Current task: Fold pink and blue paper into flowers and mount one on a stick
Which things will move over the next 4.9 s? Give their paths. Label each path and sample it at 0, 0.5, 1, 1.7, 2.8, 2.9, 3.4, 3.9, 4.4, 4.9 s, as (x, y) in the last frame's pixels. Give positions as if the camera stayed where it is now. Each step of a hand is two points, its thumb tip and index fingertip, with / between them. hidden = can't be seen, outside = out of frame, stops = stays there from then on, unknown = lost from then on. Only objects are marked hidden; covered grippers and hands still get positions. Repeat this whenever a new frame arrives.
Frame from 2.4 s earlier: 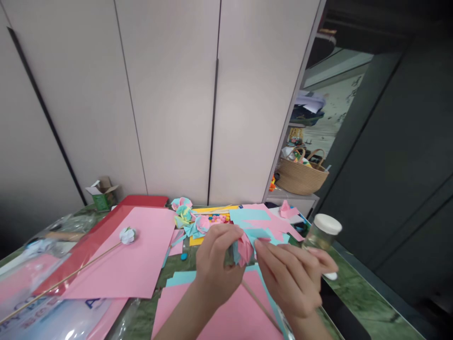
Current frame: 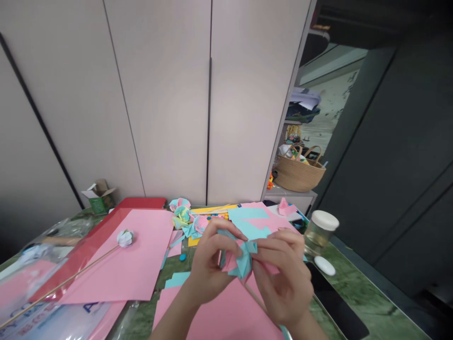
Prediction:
pink and blue origami flower: (241, 258) (240, 255) (241, 251) (240, 248) (240, 247) (240, 245) (237, 244) (239, 250) (240, 245) (236, 245)
left hand: (248, 259)/(241, 258) (248, 260)/(238, 254) (243, 253)/(241, 236) (233, 255)/(243, 241) (228, 254)/(239, 249) (230, 251)/(237, 247) (227, 252)/(240, 239) (230, 251)/(244, 248) (228, 252)/(243, 237) (229, 245)/(238, 242)
right hand: (260, 259)/(252, 260) (257, 258)/(250, 252) (257, 259)/(250, 248) (259, 251)/(248, 249) (256, 243)/(248, 243) (256, 243)/(247, 241) (252, 240)/(245, 236) (254, 246)/(248, 242) (256, 242)/(247, 236) (253, 250)/(242, 242)

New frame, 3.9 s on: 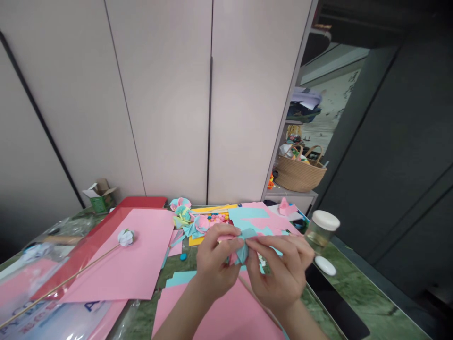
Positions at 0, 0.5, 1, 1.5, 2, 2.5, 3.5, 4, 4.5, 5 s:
pink and blue origami flower: (241, 249) (242, 244) (238, 245) (237, 232) (243, 232) (248, 241) (248, 248) (244, 241) (248, 248) (247, 245)
left hand: (231, 250)/(246, 247) (230, 251)/(244, 237) (230, 244)/(239, 242) (227, 236)/(229, 227) (237, 244)/(237, 222) (240, 242)/(249, 232) (239, 244)/(250, 244) (248, 253)/(242, 216) (250, 262)/(248, 230) (237, 251)/(254, 246)
right hand: (256, 246)/(249, 241) (258, 241)/(249, 236) (255, 249)/(243, 241) (252, 233)/(252, 221) (260, 228)/(258, 224) (259, 241)/(254, 237) (256, 241)/(251, 240) (265, 239)/(264, 232) (266, 241)/(262, 243) (264, 240)/(263, 241)

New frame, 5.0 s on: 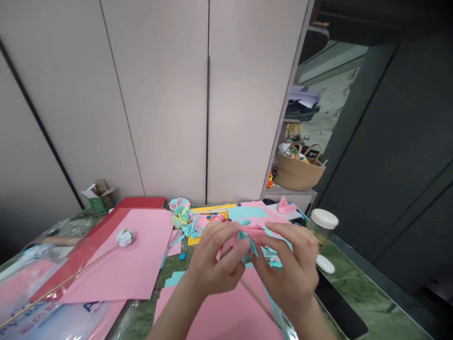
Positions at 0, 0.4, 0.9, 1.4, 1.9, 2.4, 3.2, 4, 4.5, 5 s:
pink and blue origami flower: (243, 244) (240, 243) (242, 243) (240, 241) (234, 237) (235, 238) (230, 240) (230, 241) (227, 237) (224, 234)
left hand: (233, 250)/(249, 245) (235, 247)/(235, 225) (239, 248)/(239, 228) (229, 253)/(236, 225) (231, 244)/(227, 223) (233, 249)/(228, 227) (236, 246)/(228, 226) (239, 240)/(227, 229) (230, 227)/(223, 224) (235, 231)/(219, 222)
right hand: (260, 239)/(259, 240) (255, 239)/(253, 242) (260, 236)/(259, 240) (254, 238)/(253, 241) (243, 242)/(242, 244) (242, 245)/(245, 255) (245, 255)/(240, 247) (243, 257)/(236, 250) (237, 265)/(230, 250) (236, 263)/(229, 250)

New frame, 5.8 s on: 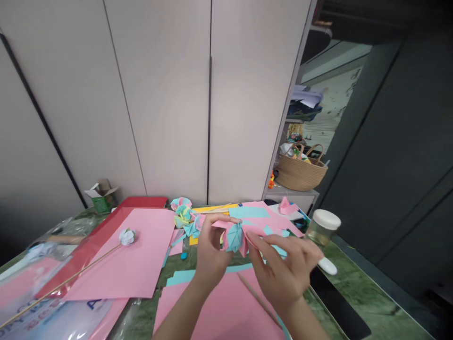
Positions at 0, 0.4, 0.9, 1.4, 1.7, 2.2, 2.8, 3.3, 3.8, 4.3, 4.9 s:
pink and blue origami flower: (236, 236) (241, 231) (241, 238) (242, 242) (242, 244) (239, 246) (239, 241) (239, 238) (236, 233) (233, 224) (231, 232)
left hand: (241, 235)/(230, 222) (241, 243)/(234, 210) (238, 243)/(243, 224) (233, 242)/(245, 226) (231, 241)/(243, 236) (230, 237)/(234, 241) (232, 236)/(233, 240) (235, 236)/(234, 221) (229, 239)/(230, 210) (223, 235)/(228, 210) (229, 235)/(222, 211)
right hand: (254, 237)/(252, 235) (258, 229)/(253, 228) (255, 234)/(246, 232) (254, 236)/(246, 233) (251, 236)/(244, 234) (246, 239)/(239, 237) (247, 242)/(239, 244) (254, 237)/(246, 236) (251, 236)/(247, 236) (250, 241)/(245, 239) (249, 241)/(242, 240)

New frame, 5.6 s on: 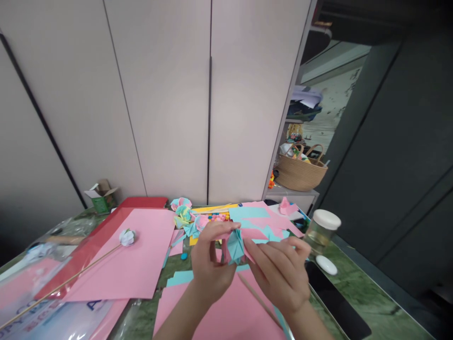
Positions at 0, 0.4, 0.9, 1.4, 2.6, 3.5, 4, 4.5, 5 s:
pink and blue origami flower: (236, 245) (234, 246) (227, 225) (237, 237) (244, 246) (237, 237) (235, 234) (241, 251) (241, 255)
left hand: (238, 247)/(231, 232) (238, 248)/(231, 232) (228, 237)/(220, 214) (235, 245)/(226, 220) (254, 250)/(238, 228) (229, 240)/(236, 223) (227, 237)/(234, 219) (237, 267)/(240, 224) (240, 239)/(236, 245)
right hand: (253, 249)/(247, 241) (255, 254)/(247, 241) (245, 262)/(226, 248) (258, 241)/(261, 236) (266, 249)/(269, 249) (260, 234)/(253, 230) (260, 230)/(251, 226) (255, 235)/(244, 231) (245, 239)/(242, 230)

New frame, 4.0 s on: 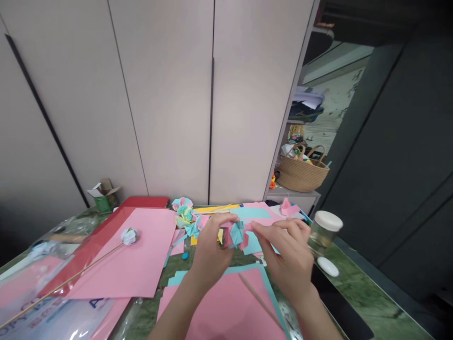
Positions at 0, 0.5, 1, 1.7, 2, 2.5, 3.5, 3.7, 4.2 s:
pink and blue origami flower: (237, 234) (243, 251) (243, 255) (243, 251) (241, 250) (242, 248) (247, 251) (245, 252) (242, 235)
left hand: (229, 237)/(236, 219) (238, 267)/(242, 224) (242, 239)/(238, 245) (237, 239)/(242, 248) (232, 244)/(242, 248) (235, 245)/(242, 247) (237, 248)/(247, 252) (237, 246)/(244, 254) (233, 245)/(235, 212)
right hand: (262, 231)/(253, 227) (257, 235)/(246, 231) (247, 239)/(244, 231) (252, 238)/(250, 246) (253, 239)/(250, 250) (253, 241)/(248, 243) (262, 243)/(252, 243) (260, 244)/(250, 244) (257, 233)/(259, 236)

